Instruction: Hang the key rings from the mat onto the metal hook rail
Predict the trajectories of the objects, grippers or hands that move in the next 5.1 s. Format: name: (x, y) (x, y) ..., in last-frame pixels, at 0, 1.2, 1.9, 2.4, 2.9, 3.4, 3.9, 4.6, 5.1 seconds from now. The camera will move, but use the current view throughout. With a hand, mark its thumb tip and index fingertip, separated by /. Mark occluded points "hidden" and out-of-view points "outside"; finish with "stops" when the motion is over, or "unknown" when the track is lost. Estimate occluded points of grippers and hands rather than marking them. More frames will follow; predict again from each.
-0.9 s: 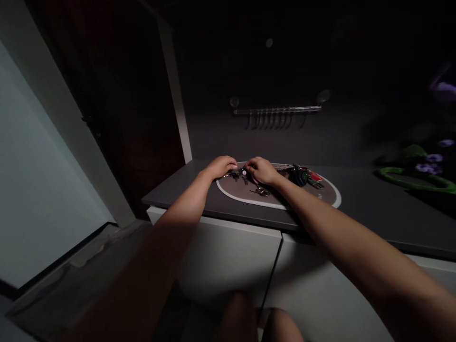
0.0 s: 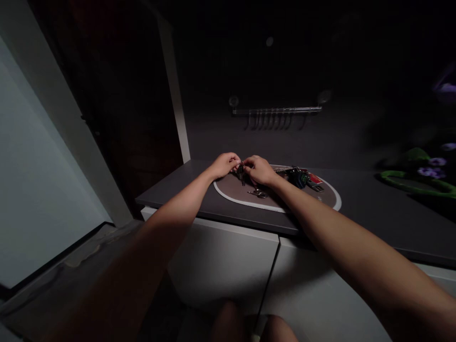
dark key bunch: (240, 173) (247, 158) (247, 126) (246, 134) stops
left hand: (239, 161)/(240, 164) (237, 155)/(238, 160) (236, 157)/(237, 162) (236, 157)/(237, 162) (237, 158)/(238, 162) (240, 164)/(242, 166) (240, 172)/(241, 173) (236, 163)/(238, 166) (238, 160)/(238, 162)
right hand: (245, 167)/(241, 165) (250, 152)/(249, 154) (252, 120)/(251, 121) (252, 126)/(251, 127) (252, 138)/(254, 132) (250, 161)/(248, 159) (247, 168)/(243, 167) stops

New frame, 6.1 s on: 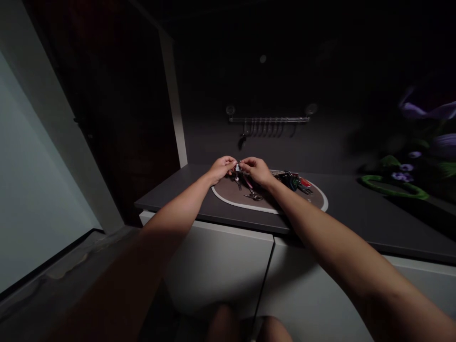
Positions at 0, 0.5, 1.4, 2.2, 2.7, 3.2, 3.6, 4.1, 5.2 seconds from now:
silver key bunch: (237, 170) (241, 165) (250, 137) stops
black-headed key ring: hidden hidden hidden hidden hidden hidden hidden (237, 176) (240, 163)
left hand: (239, 161)/(236, 163) (240, 162)/(239, 163) (236, 164)/(237, 169) (232, 162)/(234, 166) (232, 163)/(234, 166) (233, 164)/(236, 165) (234, 174)/(236, 172) (232, 177)/(233, 177) (233, 161)/(237, 161)
right hand: (240, 164)/(239, 165) (244, 159)/(246, 161) (251, 132)/(252, 131) (251, 133)/(252, 134) (250, 138)/(250, 137) unknown

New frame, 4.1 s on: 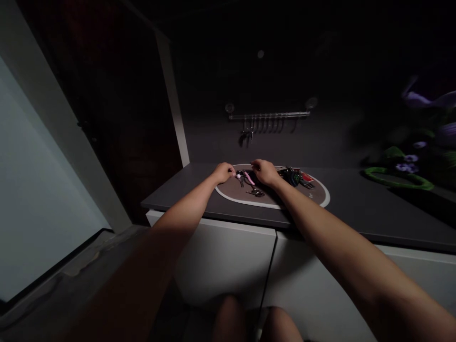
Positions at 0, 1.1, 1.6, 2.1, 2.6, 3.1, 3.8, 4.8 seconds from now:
black-headed key ring: (239, 174) (241, 161) (243, 163) (242, 160) (243, 162) (247, 164) (261, 147) (258, 132)
left hand: (234, 174)/(235, 175) (234, 159)/(238, 159) (238, 161)/(242, 161) (236, 159)/(239, 159) (238, 163)/(240, 165) (244, 169)/(244, 171) (238, 163)/(240, 166) (237, 163)/(239, 166)
right hand: (253, 169)/(248, 166) (246, 164)/(244, 160) (245, 164)/(240, 162) (245, 161)/(246, 159) (248, 161)/(249, 161) (249, 159)/(251, 158) (260, 137)/(261, 140) (259, 127)/(259, 128)

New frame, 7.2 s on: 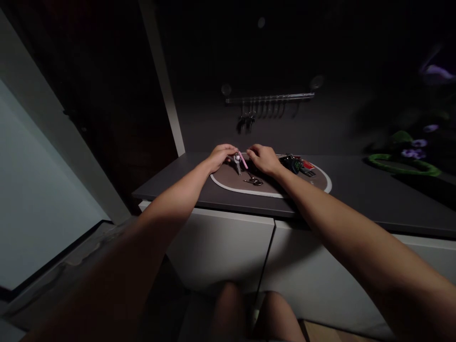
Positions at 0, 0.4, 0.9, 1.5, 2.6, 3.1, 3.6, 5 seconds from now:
key ring with pink strap: (240, 160) (239, 151) (243, 146) (237, 145) (250, 149) (256, 134) (260, 123) (262, 129)
left hand: (238, 150)/(238, 152) (236, 143)/(235, 145) (237, 143)/(236, 146) (231, 135)/(229, 138) (244, 145)/(244, 146) (243, 153)/(243, 158) (243, 153)/(243, 159) (243, 159)/(241, 157)
right hand: (247, 151)/(246, 152) (241, 156)/(241, 147) (258, 134)/(256, 135) (246, 145)/(248, 149) (254, 138)/(254, 141) unknown

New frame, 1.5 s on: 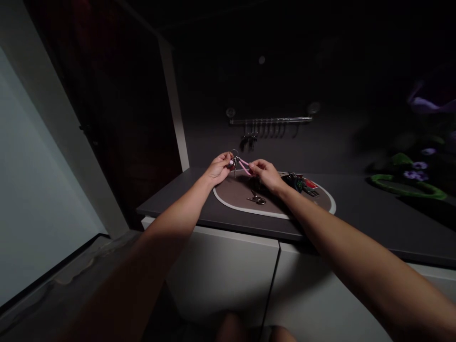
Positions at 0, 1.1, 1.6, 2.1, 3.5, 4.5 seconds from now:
key ring with pink strap: (239, 163) (252, 168) (257, 153) (261, 142) (263, 149) (263, 149)
left hand: (234, 154)/(232, 156) (247, 164)/(247, 165) (246, 171)/(245, 175) (245, 171)/(245, 176) (245, 177)/(243, 174) (256, 195)/(255, 195)
right hand: (248, 164)/(250, 167) (256, 158)/(256, 160) unknown

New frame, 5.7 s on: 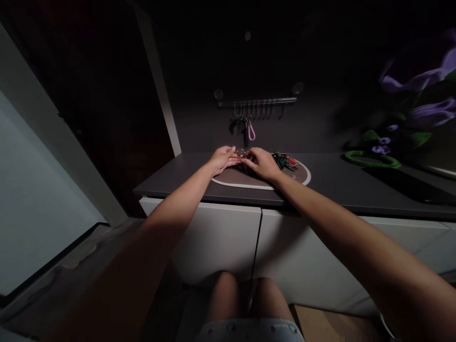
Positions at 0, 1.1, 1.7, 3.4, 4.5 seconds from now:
small metal key ring with clasp: (241, 156) (247, 159) (246, 158) (255, 125) (255, 127)
left hand: (237, 145)/(237, 151) (246, 155)/(245, 156) (246, 153)/(244, 153) (236, 153)/(237, 157) (238, 160)/(236, 153)
right hand: (242, 160)/(244, 158) (250, 154)/(248, 155) (247, 153)/(248, 154) (257, 112)/(254, 117) (253, 130)/(253, 126)

